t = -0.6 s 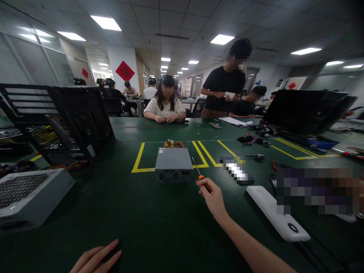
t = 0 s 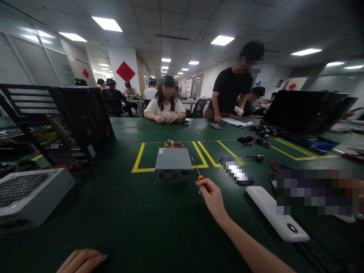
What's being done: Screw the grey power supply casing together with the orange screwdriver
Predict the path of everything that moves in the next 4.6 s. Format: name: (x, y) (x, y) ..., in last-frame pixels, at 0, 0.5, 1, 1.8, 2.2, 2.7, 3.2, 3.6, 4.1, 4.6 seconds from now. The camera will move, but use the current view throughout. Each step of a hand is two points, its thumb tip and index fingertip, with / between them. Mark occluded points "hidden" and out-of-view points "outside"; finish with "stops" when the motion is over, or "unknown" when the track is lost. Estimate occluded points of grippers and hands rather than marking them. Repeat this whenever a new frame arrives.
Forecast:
orange and black screwdriver: (201, 177) (201, 178) (201, 179) (194, 170) (193, 168) (193, 171) (205, 182) (200, 181) stops
right hand: (200, 184)/(198, 186) (200, 185)/(198, 187) (199, 186)/(198, 188) (187, 163)/(185, 162) (187, 165)/(185, 162) (191, 164)/(189, 166) (203, 180)/(200, 173) (199, 183)/(196, 178) (200, 184)/(197, 181) (199, 185)/(196, 184)

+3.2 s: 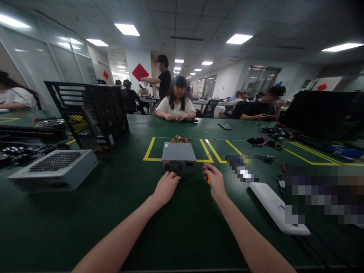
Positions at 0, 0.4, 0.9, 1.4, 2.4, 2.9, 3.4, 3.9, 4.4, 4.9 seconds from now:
orange and black screwdriver: (208, 171) (203, 170) (205, 168) (204, 168) (187, 179) (186, 182) (187, 185) (184, 194) (186, 191) (190, 188)
left hand: (177, 181)/(182, 178) (179, 185)/(183, 184) (178, 189)/(179, 189) (177, 189)/(179, 188) (166, 169)/(165, 167) (167, 171)/(168, 171) (170, 174)/(170, 176) (171, 172)/(169, 175) (174, 175)/(172, 173) (168, 173)/(173, 165)
right hand: (206, 169)/(204, 163) (202, 171)/(200, 167) (203, 172)/(200, 170) (202, 172)/(199, 171) (187, 184)/(189, 179) (188, 188)/(188, 183) (187, 188)/(187, 189) (181, 190)/(182, 193) (187, 185)/(183, 190) (191, 183)/(188, 187)

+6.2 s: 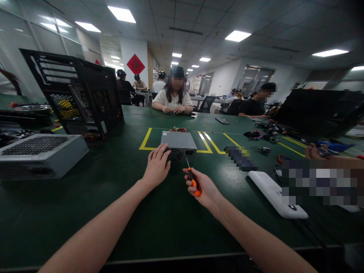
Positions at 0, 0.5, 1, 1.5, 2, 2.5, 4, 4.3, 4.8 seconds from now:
orange and black screwdriver: (191, 172) (190, 172) (189, 175) (186, 177) stops
left hand: (168, 161)/(172, 152) (166, 153)/(171, 146) (162, 154)/(168, 149) (159, 151)/(166, 149) (172, 162)/(174, 157) (186, 167)/(186, 174) (172, 164)/(179, 150) stops
right hand: (190, 170)/(187, 172) (190, 170)/(187, 173) (189, 172)/(186, 176) (186, 173)/(180, 178) (187, 172)/(182, 176) (183, 173)/(179, 180) (185, 174)/(181, 177) stops

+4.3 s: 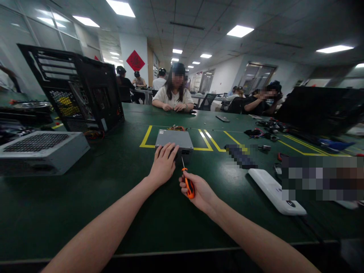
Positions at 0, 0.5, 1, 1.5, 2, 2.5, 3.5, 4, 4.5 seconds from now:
left hand: (173, 161)/(180, 147) (173, 161)/(180, 147) (174, 161)/(179, 147) (174, 160)/(179, 147) (175, 162)/(179, 160) (174, 162)/(183, 156) (171, 162)/(181, 153) stops
right hand: (184, 172)/(183, 174) (185, 173)/(182, 175) (187, 172)/(182, 175) (186, 171)/(182, 174) (185, 171)/(184, 174) (187, 171)/(183, 173) (190, 170)/(185, 174) stops

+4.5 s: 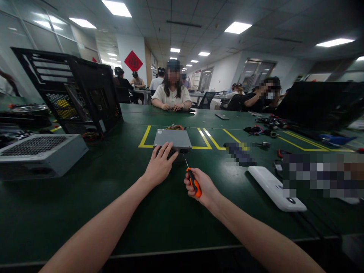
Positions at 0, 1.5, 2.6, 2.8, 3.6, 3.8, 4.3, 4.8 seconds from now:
orange and black screwdriver: (191, 174) (191, 169) (198, 169) (197, 169) (199, 167) (197, 166) (197, 162) (197, 163)
left hand: (170, 162)/(178, 153) (178, 152)/(181, 148) (178, 156)/(183, 151) (179, 155)/(184, 151) (174, 151)/(175, 148) (175, 152)/(177, 149) stops
right hand: (190, 169)/(188, 176) (191, 165)/(189, 174) (195, 168)/(199, 176) (197, 168)/(202, 177) (199, 164)/(202, 174) (197, 164)/(199, 173) stops

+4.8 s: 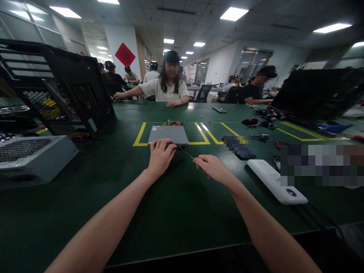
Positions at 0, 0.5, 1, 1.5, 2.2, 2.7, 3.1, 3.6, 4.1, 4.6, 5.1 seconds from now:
orange and black screwdriver: (195, 161) (191, 165) (189, 172) (189, 170) (188, 164) (185, 165) (181, 171) (181, 167) (188, 163) stops
right hand: (194, 160)/(198, 170) (190, 163)/(193, 173) (185, 165)/(186, 174) (186, 163)/(187, 172) (189, 168)/(189, 167) (187, 171)/(185, 157) (187, 169)/(183, 163) (187, 181)/(177, 174) (188, 171)/(188, 167) (191, 174)/(185, 171) (190, 175)/(185, 171)

